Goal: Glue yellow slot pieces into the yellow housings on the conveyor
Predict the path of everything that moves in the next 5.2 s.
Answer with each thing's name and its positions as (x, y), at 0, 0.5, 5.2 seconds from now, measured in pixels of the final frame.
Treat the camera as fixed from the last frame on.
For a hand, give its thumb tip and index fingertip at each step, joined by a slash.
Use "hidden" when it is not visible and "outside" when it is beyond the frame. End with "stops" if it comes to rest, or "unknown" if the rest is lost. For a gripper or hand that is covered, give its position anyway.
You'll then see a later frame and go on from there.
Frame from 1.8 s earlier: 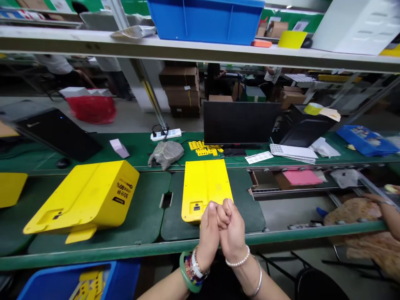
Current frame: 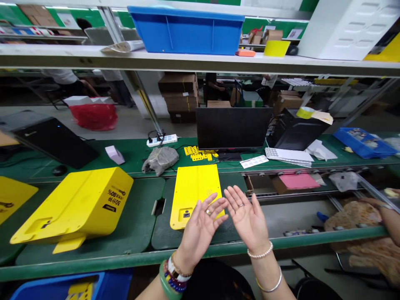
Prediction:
yellow housing: (76, 206) (76, 206) (85, 191)
left hand: (202, 200)/(217, 195) (222, 207)/(225, 208) (103, 175)/(111, 182)
right hand: (252, 193)/(236, 187) (243, 214)/(222, 196) (167, 176)/(169, 178)

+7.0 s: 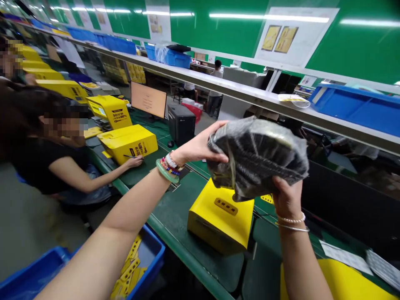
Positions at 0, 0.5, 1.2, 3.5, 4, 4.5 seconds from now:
grey plastic-wrapped bundle: (258, 157) (263, 146) (263, 155) hidden hidden hidden
left hand: (228, 168)/(234, 132) (225, 150)/(225, 121) (238, 175)/(229, 131) outside outside outside
right hand: (271, 179)/(286, 155) (298, 184)/(321, 149) (280, 183)/(289, 171) outside outside outside

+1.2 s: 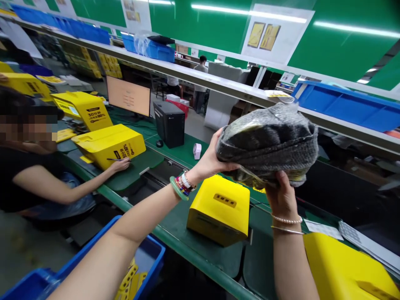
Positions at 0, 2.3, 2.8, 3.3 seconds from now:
left hand: (241, 167)/(228, 126) outside/(391, 228) outside outside/(398, 262)
right hand: (276, 171)/(282, 160) outside outside outside

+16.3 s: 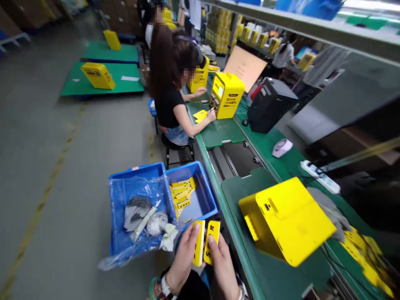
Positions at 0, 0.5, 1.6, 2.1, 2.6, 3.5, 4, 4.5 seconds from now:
yellow slot pieces: (206, 242) outside (61, 279) (65, 276) (74, 275) (90, 268) (63, 246) outside
white glue tube wrapped in tissue: (168, 235) (168, 235) (168, 235) (168, 235) (168, 235) (162, 228) (129, 249) outside
left hand: (200, 226)/(202, 224) outside (61, 263)/(89, 249) (70, 259)/(95, 246) (80, 257)/(103, 246) (97, 250)/(116, 244) (66, 226)/(88, 226) outside
right hand: (209, 238)/(203, 231) outside (168, 246)/(163, 231) (171, 257)/(175, 234) (171, 244)/(170, 228) (160, 233)/(163, 230) (113, 262)/(124, 248) outside

